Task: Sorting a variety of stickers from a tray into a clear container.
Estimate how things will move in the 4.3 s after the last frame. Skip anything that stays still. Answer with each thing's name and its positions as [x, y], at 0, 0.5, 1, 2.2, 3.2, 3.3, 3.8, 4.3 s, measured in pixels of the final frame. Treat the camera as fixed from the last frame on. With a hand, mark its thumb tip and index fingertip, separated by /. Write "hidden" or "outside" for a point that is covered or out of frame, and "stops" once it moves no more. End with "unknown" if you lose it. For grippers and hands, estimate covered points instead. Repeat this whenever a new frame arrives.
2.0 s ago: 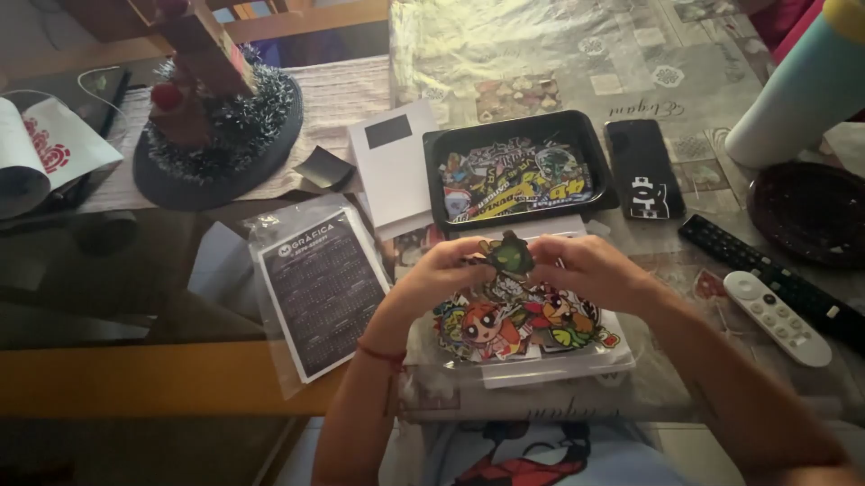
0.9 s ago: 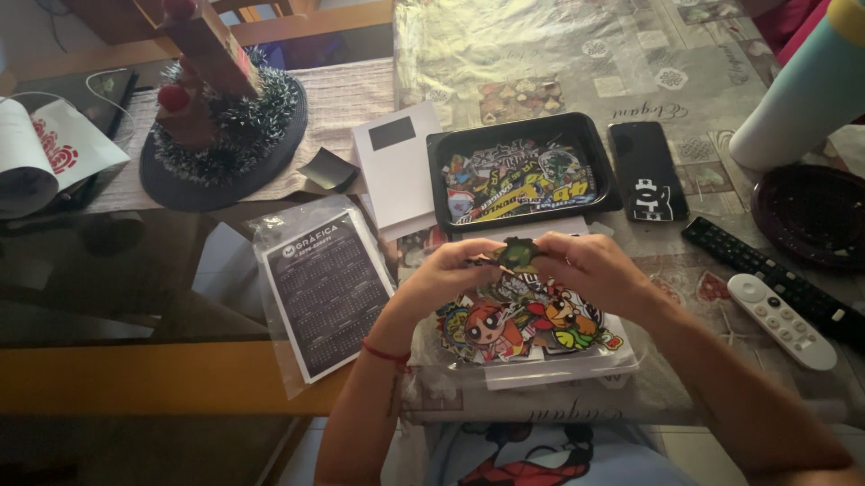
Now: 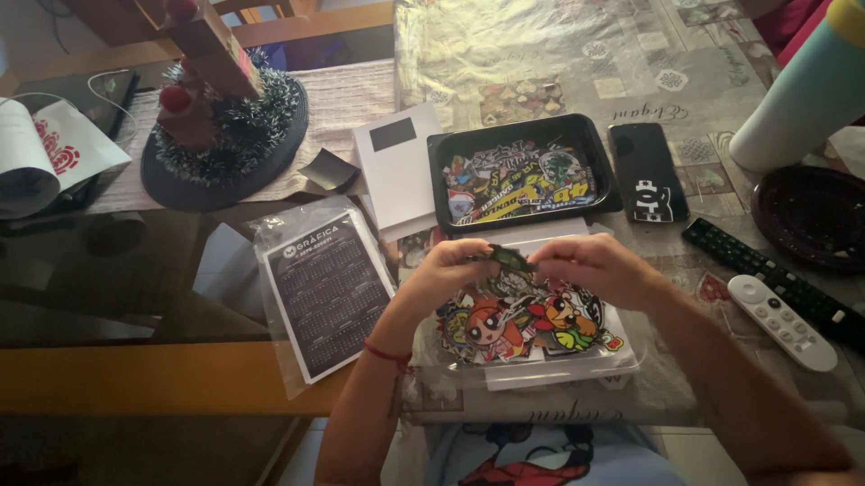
dark green sticker: [511, 259] [511, 257] [510, 258] [550, 241] hidden hidden hidden hidden
left hand: [498, 267]/[503, 261] [502, 269]/[508, 258] [505, 268]/[513, 257] [485, 257]/[490, 249] [495, 265]/[500, 255] stops
right hand: [540, 269]/[531, 275] [534, 264]/[528, 252] [527, 274]/[524, 260] [569, 246]/[561, 238] [541, 269]/[529, 256] [534, 276]/[520, 262] [535, 265]/[525, 261] [536, 268]/[530, 261]

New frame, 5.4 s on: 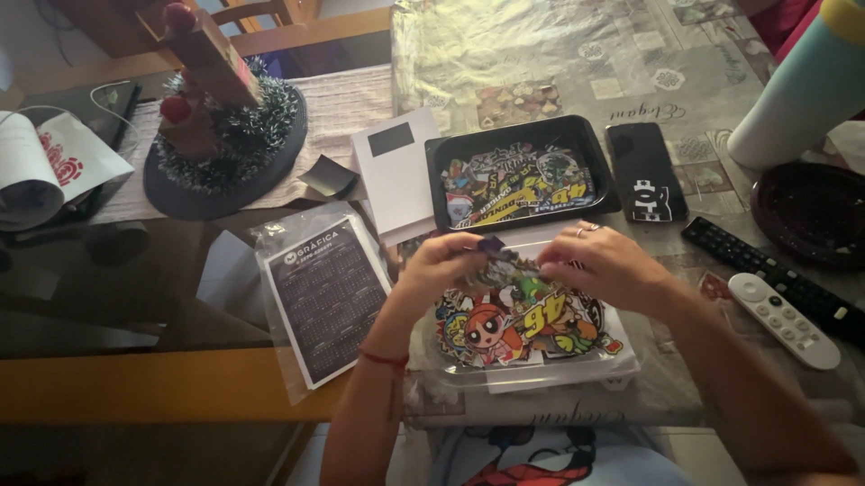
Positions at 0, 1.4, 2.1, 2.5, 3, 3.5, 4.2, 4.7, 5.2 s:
purple alien sticker: [491, 247] [511, 257] [526, 239] [551, 252] [511, 303] stops
left hand: [483, 261]/[493, 247] [502, 274]/[511, 261] [497, 270]/[506, 256] [476, 249]/[487, 238] [488, 257]/[498, 245] [493, 264]/[503, 252] [500, 275]/[505, 262] [478, 255]/[482, 248] [467, 291]/[470, 286]
right hand: [542, 274]/[544, 265] [528, 275]/[528, 271] [560, 239]/[556, 240] [579, 258]/[570, 260] [541, 256]/[532, 257] [536, 273]/[530, 273] [526, 281]/[522, 279] [532, 276]/[535, 285] [562, 243]/[559, 253]

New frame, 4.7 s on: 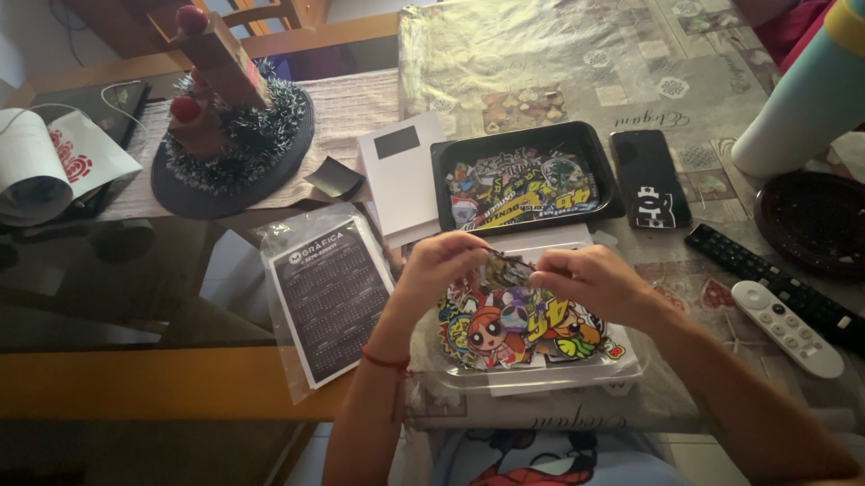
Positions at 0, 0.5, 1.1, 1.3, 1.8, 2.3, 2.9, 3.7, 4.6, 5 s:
left hand: [483, 257]/[487, 251] [471, 293]/[474, 288] [476, 267]/[477, 261] [480, 265]/[480, 257] [480, 264]/[478, 260] [485, 266]/[481, 261] stops
right hand: [537, 279]/[540, 288] [567, 248]/[564, 257] [555, 194]/[550, 176] [515, 171]/[507, 160] [492, 202]/[489, 159] [487, 207]/[489, 162] [494, 179]/[493, 157] [504, 202]/[492, 164] [508, 219]/[510, 183] [528, 211]/[526, 182]

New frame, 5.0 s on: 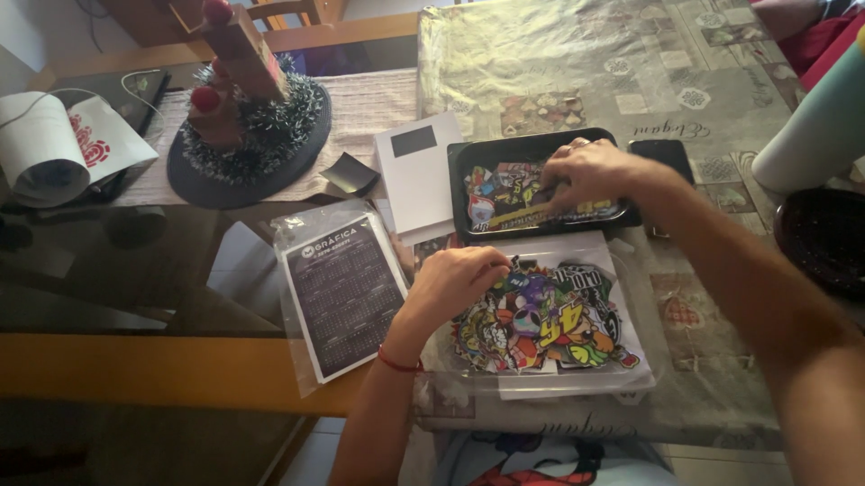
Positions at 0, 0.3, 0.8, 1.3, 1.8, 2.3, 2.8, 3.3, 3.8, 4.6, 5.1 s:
bunch of assorted stickers: [535, 190] [553, 190] [552, 190] [554, 190] [574, 168] [592, 138] [515, 228] [507, 238] [507, 246] [484, 237] [493, 241]
yellow Dunlop sticker: [518, 219] [518, 219] [518, 219] [518, 219] [524, 214] [535, 219] stops
black and yellow VR46 sticker: hidden hidden hidden hidden hidden hidden hidden [511, 228] [522, 242] [592, 270] [567, 310]
round gray and black sticker: hidden hidden hidden hidden hidden hidden hidden [521, 273] [526, 288] [500, 261] [513, 257]
left hand: [507, 272]/[505, 266] [510, 270]/[505, 264] [506, 273]/[506, 265] [506, 272]/[506, 266] [505, 273]/[506, 266] [504, 264]/[505, 263] [506, 249]/[522, 243] [512, 258]/[515, 252] [514, 272]/[515, 264] [487, 248]/[485, 243] [497, 244]/[499, 245]
right hand: [546, 216]/[545, 187] [577, 180]/[564, 165] [576, 197]/[556, 174] [586, 197]/[564, 172] [601, 181]/[578, 151] [608, 155]/[606, 140] [530, 259]/[533, 221] [516, 272]/[526, 237] [545, 242]/[547, 247] [626, 252]/[619, 260] [540, 263]/[544, 237]

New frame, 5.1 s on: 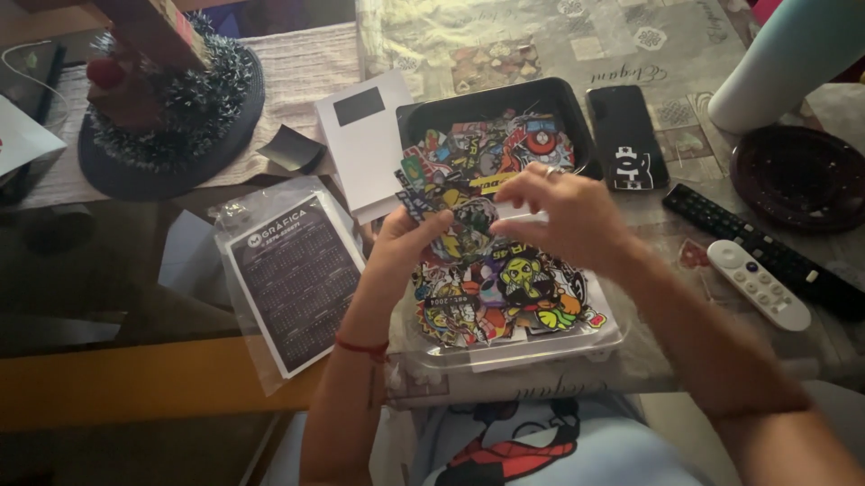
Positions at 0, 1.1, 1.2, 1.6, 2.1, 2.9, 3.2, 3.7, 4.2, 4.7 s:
yellow number 46 sticker: hidden hidden hidden [468, 244] [468, 252] [506, 316] stops
blue Michelin sticker: hidden hidden hidden hidden hidden [470, 219] [468, 222] [473, 232] [479, 269] [486, 310]
left hand: [451, 214]/[453, 214] [467, 231]/[470, 221] [452, 217]/[465, 218] [458, 217]/[471, 211] [446, 215]/[460, 217] [434, 200]/[439, 224] [453, 201]/[444, 219] [445, 207]/[447, 221] [437, 214]/[442, 202] [451, 220]/[453, 203]
right hand: [497, 229]/[500, 202] [482, 243]/[479, 211] [482, 242]/[482, 215] [474, 248]/[474, 210] [483, 251]/[475, 226] [499, 222]/[502, 211] [487, 236]/[488, 204] [492, 228]/[492, 221] [504, 236]/[500, 234] [496, 227]/[500, 180]

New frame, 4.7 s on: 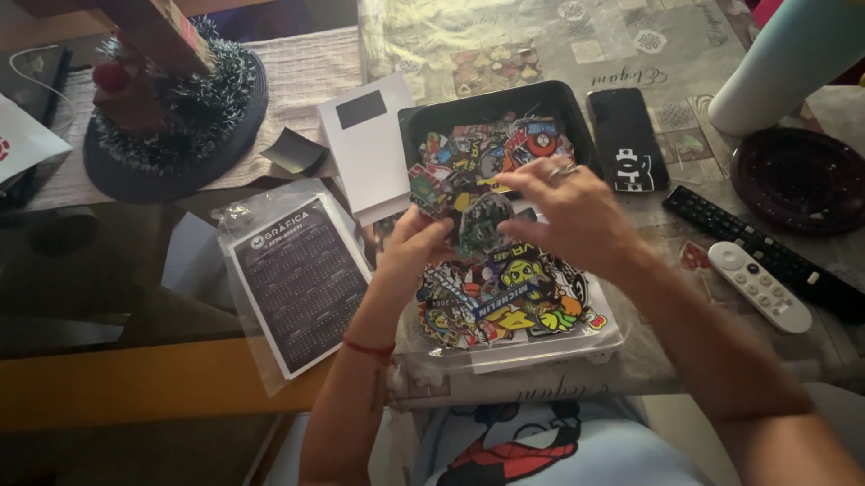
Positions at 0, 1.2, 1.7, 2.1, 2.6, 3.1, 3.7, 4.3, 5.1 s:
rounded green and white sticker: [484, 224] [521, 292] [521, 292] [521, 292] [521, 292] hidden hidden hidden hidden
green Motorex sticker: hidden [493, 228] [510, 255] [510, 255] [510, 255] [510, 255] hidden hidden hidden
black cap sticker: hidden [461, 215] [456, 212] [486, 226] [488, 234] [520, 299] stops
black sticker with white symbols: hidden hidden hidden hidden [457, 229] [463, 228] [471, 236] [479, 252] [489, 273]
left hand: [452, 222]/[454, 205] [436, 214]/[436, 200] [431, 208]/[433, 197] [456, 223]/[459, 208] [443, 215]/[449, 209] [446, 217]/[451, 207] [451, 216]/[456, 215] [446, 215]/[454, 197] [456, 221]/[447, 185]
right hand: [497, 228]/[501, 182] [520, 217]/[523, 213] [534, 211]/[547, 216] [489, 247]/[489, 195] [508, 221]/[503, 204] [496, 227]/[498, 203] [482, 244]/[472, 221] [481, 249]/[479, 232] [485, 234]/[481, 200]

